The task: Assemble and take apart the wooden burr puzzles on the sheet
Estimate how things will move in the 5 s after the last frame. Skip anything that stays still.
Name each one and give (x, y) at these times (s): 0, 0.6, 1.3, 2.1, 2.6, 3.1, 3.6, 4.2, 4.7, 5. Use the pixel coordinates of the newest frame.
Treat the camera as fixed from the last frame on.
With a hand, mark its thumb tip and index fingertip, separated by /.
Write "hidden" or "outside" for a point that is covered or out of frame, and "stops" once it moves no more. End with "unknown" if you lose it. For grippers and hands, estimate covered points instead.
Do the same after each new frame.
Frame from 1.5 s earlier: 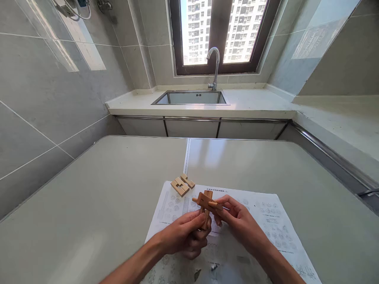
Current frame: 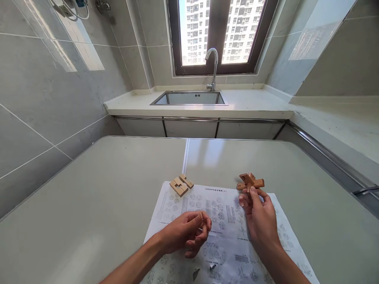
light wooden burr puzzle: (180, 185) (180, 185) (180, 185) (183, 187) (197, 200) (199, 213) (194, 204) (198, 204) (202, 208) (202, 207)
light notched wooden block: (187, 181) (187, 181) (187, 181) (188, 187) (203, 199) (209, 213) (209, 214) (206, 205) (203, 208) (203, 207)
left hand: (203, 214)/(209, 230) (203, 213)/(208, 230) (196, 202)/(192, 204) (188, 191)/(188, 185) (201, 211)/(206, 201) (206, 230)/(212, 200) (201, 223)/(197, 193) (204, 221)/(201, 192) (208, 229)/(206, 198) (209, 233)/(206, 200)
right hand: (249, 186)/(253, 191) (254, 187)/(256, 191) (226, 192)/(228, 207) (219, 197)/(222, 210) (219, 197)/(223, 210) (215, 202)/(219, 213) (204, 225)/(212, 222) (214, 211)/(207, 203) (210, 213)/(209, 207) (211, 211)/(210, 206)

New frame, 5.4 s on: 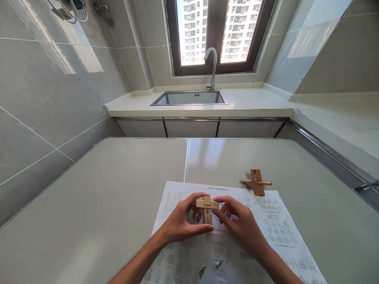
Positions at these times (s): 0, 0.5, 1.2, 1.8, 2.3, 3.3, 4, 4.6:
light wooden burr puzzle: (207, 205) (196, 192) (200, 196) (205, 202) (204, 203) (203, 205) (202, 200) (208, 208)
light notched wooden block: (208, 218) (207, 213) (213, 206) (213, 206) (213, 205) (212, 205) (207, 199) hidden
left hand: (214, 231)/(210, 199) (205, 206)/(197, 185) (209, 211)/(204, 191) (213, 218)/(209, 196) (215, 221)/(209, 198) (216, 222)/(206, 199) (210, 212)/(202, 196) (217, 229)/(208, 200)
right hand: (214, 210)/(213, 202) (211, 224)/(205, 199) (218, 213)/(215, 197) (218, 213)/(213, 200) (220, 212)/(213, 200) (214, 217)/(211, 200) (219, 201)/(214, 197) (218, 203)/(210, 209)

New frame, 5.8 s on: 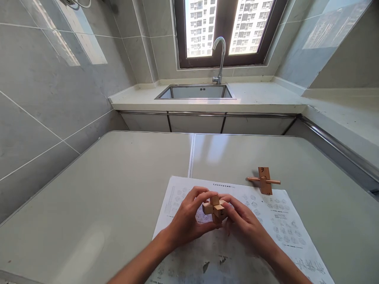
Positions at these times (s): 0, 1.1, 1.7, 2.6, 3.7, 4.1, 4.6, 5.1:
light wooden burr puzzle: (214, 208) (243, 183) stops
left hand: (222, 227)/(219, 196) (209, 198)/(208, 191) (208, 197)/(207, 195) (195, 185)/(195, 189) (191, 181)/(192, 184) (189, 176)/(189, 180) stops
right hand: (223, 201)/(215, 206) (242, 186)/(244, 191) (244, 184)/(243, 189) (220, 201)/(220, 210) (217, 203)/(218, 211) (219, 200)/(220, 208) (223, 195)/(224, 204) (224, 195)/(224, 204)

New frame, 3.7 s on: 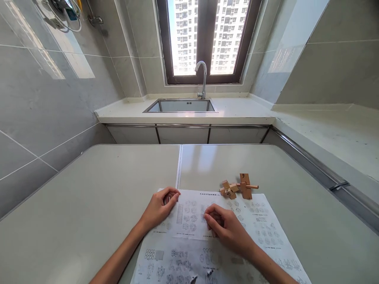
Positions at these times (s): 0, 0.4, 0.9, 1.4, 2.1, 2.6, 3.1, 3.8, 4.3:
left hand: (179, 194)/(180, 197) (177, 189)/(177, 193) stops
right hand: (204, 215)/(205, 222) (206, 211)/(208, 219) (209, 206)/(211, 215) (210, 206)/(211, 214) (212, 207)/(214, 214) (223, 200)/(225, 210) (239, 188)/(240, 202) (243, 188)/(244, 194) (242, 185)/(244, 193)

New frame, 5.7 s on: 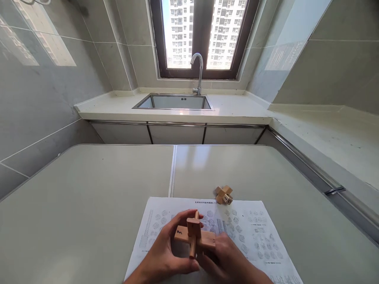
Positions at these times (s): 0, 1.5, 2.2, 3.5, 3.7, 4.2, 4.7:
dark wooden burr puzzle: (195, 236) (198, 224) (200, 218) (204, 218) (204, 219) (203, 220) (195, 233)
dark notched wooden slat: hidden (203, 222) (200, 235) (166, 201) (165, 203) (161, 205) (157, 207)
dark notched wooden slat: hidden hidden (195, 215) (200, 212) (200, 213) (199, 214) (191, 229)
left hand: (199, 270)/(197, 212) (202, 253)/(195, 233) (196, 240)/(188, 244) (166, 200)/(165, 200) (166, 202)/(164, 199) (162, 207)/(155, 209) (176, 215)/(180, 231)
right hand: (194, 256)/(200, 269) (207, 229)/(206, 248) (208, 231)/(206, 244) (211, 224)/(208, 241) (211, 225)/(208, 242) (209, 225)/(206, 244) (202, 239)/(200, 257)

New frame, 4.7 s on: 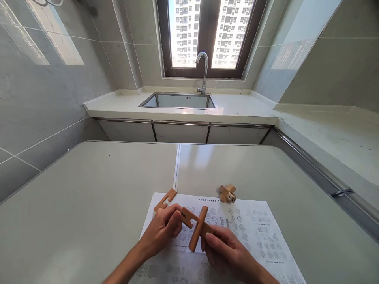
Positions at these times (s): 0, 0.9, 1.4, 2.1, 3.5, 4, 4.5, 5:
dark wooden burr puzzle: (198, 228) (198, 237) (210, 235) (212, 224) hidden (172, 206) stops
dark notched wooden slat: (195, 223) (195, 232) (195, 223) (186, 205) (178, 196) (162, 208) stops
left hand: (181, 210)/(184, 226) (187, 214)/(187, 236) (185, 209)/(187, 230) (180, 203)/(175, 223) (175, 217)/(185, 214) (185, 233)/(194, 239) stops
right hand: (206, 233)/(203, 250) (210, 245)/(197, 218) (210, 227)/(209, 225) (213, 217)/(212, 205) (206, 225)/(204, 227) (206, 224)/(204, 229) (209, 218)/(208, 223) (227, 201)/(221, 207)

